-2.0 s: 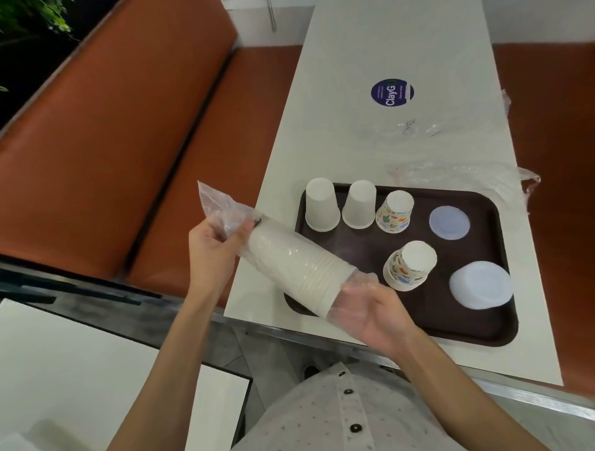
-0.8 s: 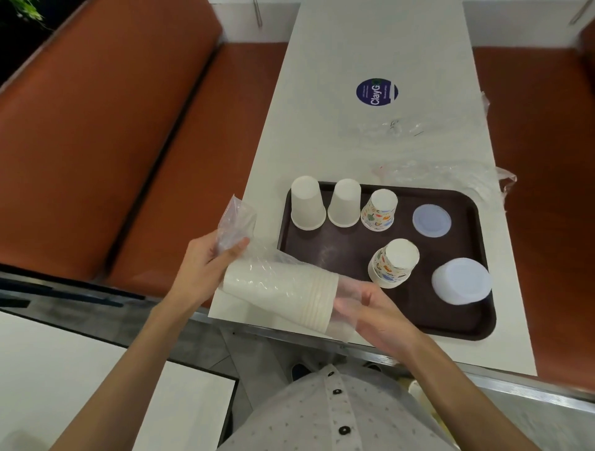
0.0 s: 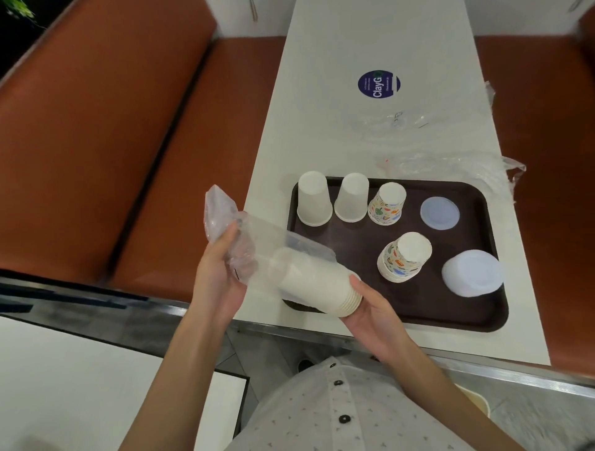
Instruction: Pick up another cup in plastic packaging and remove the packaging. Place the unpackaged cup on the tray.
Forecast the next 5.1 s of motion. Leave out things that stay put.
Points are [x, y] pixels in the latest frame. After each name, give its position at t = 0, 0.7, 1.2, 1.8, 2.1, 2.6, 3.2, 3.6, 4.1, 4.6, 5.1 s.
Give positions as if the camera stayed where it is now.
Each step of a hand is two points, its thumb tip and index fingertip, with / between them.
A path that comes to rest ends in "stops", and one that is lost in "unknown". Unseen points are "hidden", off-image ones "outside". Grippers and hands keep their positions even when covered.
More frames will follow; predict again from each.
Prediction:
short stack of white paper cups: [316, 282] [304, 256] [307, 263] stops
clear plastic sleeve: [258, 244] [269, 231] [286, 228] [297, 158] [367, 108] [405, 118] stops
tall stack of white paper cups: hidden hidden hidden hidden hidden hidden outside outside outside outside [257, 360]
clear plastic sleeve with recycling marks: hidden hidden hidden hidden hidden hidden outside outside outside outside [261, 350]
left hand: [242, 222]/[255, 216] [264, 214]/[273, 209] [283, 215]/[290, 207] [286, 135]/[298, 131] [295, 124]/[290, 125] [321, 166]/[332, 168] [219, 365]/[232, 374] outside outside outside [192, 416]/[219, 407]
right hand: [349, 277]/[330, 267] [321, 244]/[310, 251] [342, 257]/[337, 225] [345, 162]/[343, 148] [441, 96]/[438, 88] [398, 144]/[389, 142] [247, 364]/[251, 380] outside outside outside [255, 350]/[262, 309]

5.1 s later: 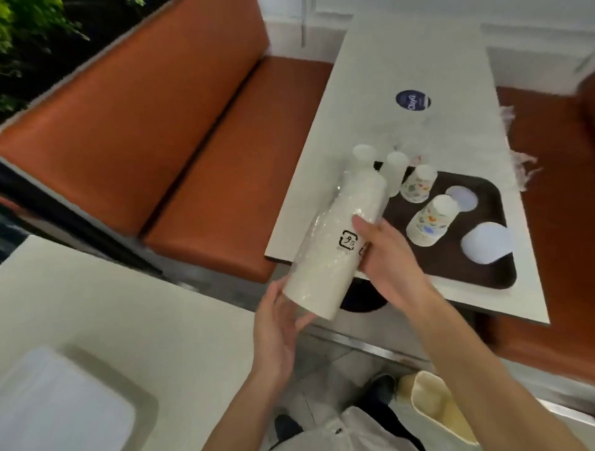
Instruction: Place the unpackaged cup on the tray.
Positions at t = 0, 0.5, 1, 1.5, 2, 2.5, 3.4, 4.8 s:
tall stack of white paper cups: [337, 245] [530, 185] [551, 154] [582, 133] [594, 135] [594, 132] [551, 142] [549, 125]
clear plastic sleeve with recycling marks: [340, 238] [538, 179] [574, 143] [585, 123] [590, 129] [586, 127] [545, 140] [558, 121]
left hand: [279, 282]/[301, 279] [492, 230]/[501, 197] [477, 175]/[495, 167] [486, 131]/[486, 132] [476, 160]/[493, 169] [478, 128]/[467, 174] [471, 159]/[469, 136] [509, 164]/[503, 176]
right hand: [351, 217]/[343, 210] [573, 160]/[542, 151] outside/[581, 128] outside/[583, 114] outside outside [561, 119]/[553, 123] outside/[587, 97]

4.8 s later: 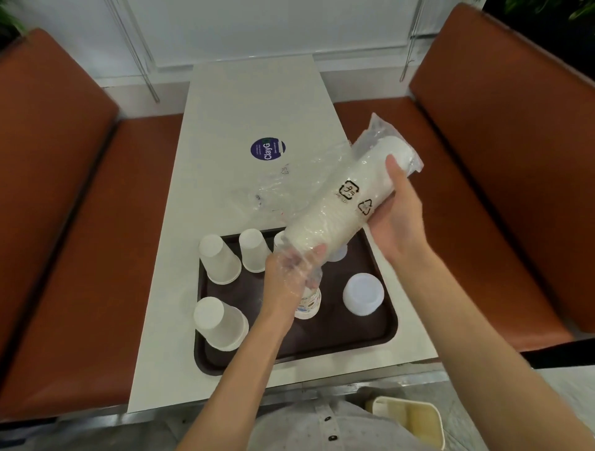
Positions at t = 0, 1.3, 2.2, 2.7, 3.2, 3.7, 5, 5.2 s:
tall stack of white paper cups: [346, 200] [321, 194] [310, 214] [304, 224] [286, 251] [274, 265] [277, 292] [279, 308]
clear plastic sleeve with recycling marks: [351, 194] [338, 135] [332, 148] [351, 103] [375, 86] [344, 159] [303, 184] [303, 184]
left hand: [326, 247]/[320, 270] [282, 253]/[294, 235] [268, 255]/[281, 237] [268, 264]/[279, 251] [290, 284]/[270, 266] [248, 291]/[266, 279] [249, 317]/[266, 302] [249, 325]/[269, 316]
right hand: [378, 163]/[368, 162] [383, 17]/[395, 35] [318, 120]/[330, 112] [347, 55]/[351, 68] outside/[414, 7] [381, 144]/[377, 144] [260, 341]/[261, 283] [260, 351]/[266, 294]

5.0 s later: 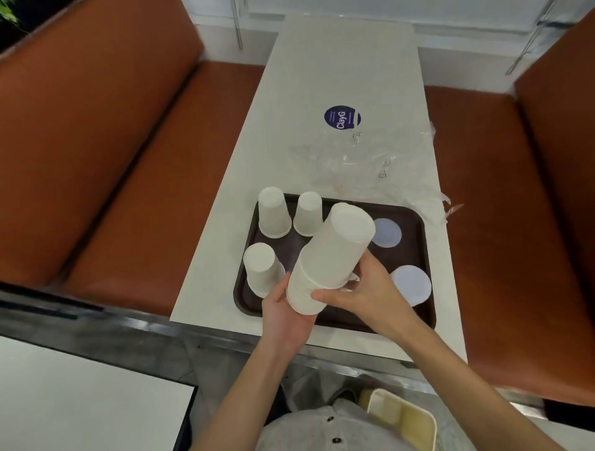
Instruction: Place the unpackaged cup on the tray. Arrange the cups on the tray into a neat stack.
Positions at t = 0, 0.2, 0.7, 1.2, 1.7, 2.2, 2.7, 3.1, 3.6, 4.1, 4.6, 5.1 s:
tall stack of white paper cups: [329, 259] [325, 274] [306, 270] [301, 274] stops
stack of translucent plastic lids: [411, 285] [411, 285] [411, 285] [411, 285] [411, 285] [408, 287] [411, 286] [411, 294] [410, 295] [435, 279] [434, 275] [421, 277]
left hand: [294, 274]/[313, 265] [291, 282]/[310, 279] [283, 282]/[297, 277] [269, 324]/[282, 319] [397, 328]/[408, 309] [402, 317]/[397, 268] [416, 310]/[399, 262] [406, 288]/[397, 280] [412, 295]/[397, 286] [435, 300]/[437, 261] [428, 298]/[440, 253] [417, 273]/[410, 262]
right hand: [311, 296]/[325, 243] [305, 305]/[324, 255] [284, 291]/[302, 254] [293, 304]/[328, 255] [423, 310]/[431, 299] [407, 315]/[411, 282] [412, 315]/[410, 274] [414, 315]/[408, 281] [417, 314]/[414, 280] [463, 278]/[451, 276] [441, 260]/[430, 247] [432, 262]/[431, 248]

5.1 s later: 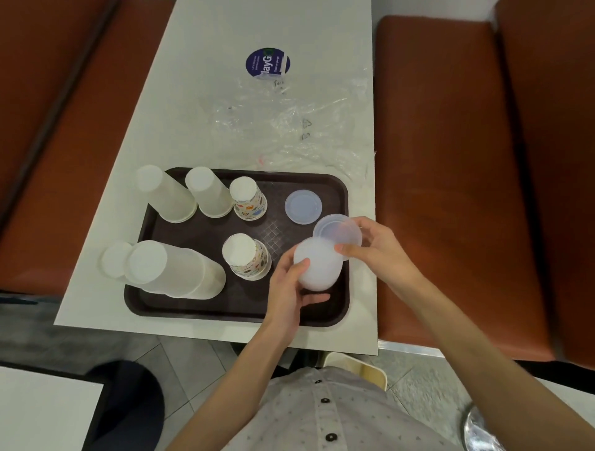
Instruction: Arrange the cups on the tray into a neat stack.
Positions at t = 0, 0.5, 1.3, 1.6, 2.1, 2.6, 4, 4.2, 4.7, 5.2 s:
stack of translucent plastic lids: [317, 263] [325, 268] [322, 266] [315, 262] [313, 265] [315, 269] [318, 270] [318, 271] [316, 269] [307, 273]
few translucent plastic lids: [337, 234] [333, 243] [340, 245] [328, 200] [305, 203] [296, 207] [299, 206] [299, 206] [299, 206] hidden
few translucent plastic lids: hidden hidden hidden hidden hidden hidden [328, 260] [328, 260] [324, 257] [296, 202]
left hand: [310, 260]/[310, 245] [339, 278]/[322, 237] [344, 286]/[320, 241] [337, 278]/[308, 238] [333, 278]/[304, 241] [333, 282]/[304, 245] [342, 283]/[313, 244] [343, 280]/[314, 246] [342, 279]/[311, 243] [328, 282]/[299, 249]
right hand: [333, 245]/[337, 227] [336, 247]/[331, 243] [343, 254]/[340, 237] [331, 205]/[331, 191] [307, 205]/[314, 184] [297, 229]/[294, 182] [319, 274]/[319, 236] [319, 273]/[319, 238] [314, 275]/[312, 233] [298, 220]/[290, 182]

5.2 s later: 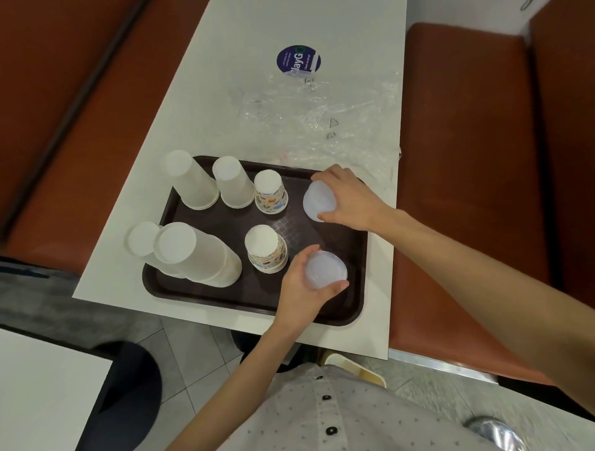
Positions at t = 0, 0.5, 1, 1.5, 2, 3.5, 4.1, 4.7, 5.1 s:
stack of translucent plastic lids: [325, 271] [325, 272] [330, 279] [331, 277] [342, 272] [336, 249] [330, 195] [314, 195] [320, 195]
left hand: [346, 281]/[319, 247] [346, 284]/[319, 248] [351, 299]/[325, 253] [352, 295]/[323, 247] [368, 295]/[334, 238] [356, 273]/[322, 226] [330, 249]/[308, 217] [335, 243]/[304, 210] [334, 244]/[306, 208]
right hand: [320, 218]/[314, 179] [309, 222]/[308, 184] [318, 214]/[312, 189] [322, 206]/[325, 181] [333, 283]/[338, 249] [320, 268]/[326, 230] [319, 213]/[327, 175] [303, 211]/[310, 180] [309, 208]/[315, 173]

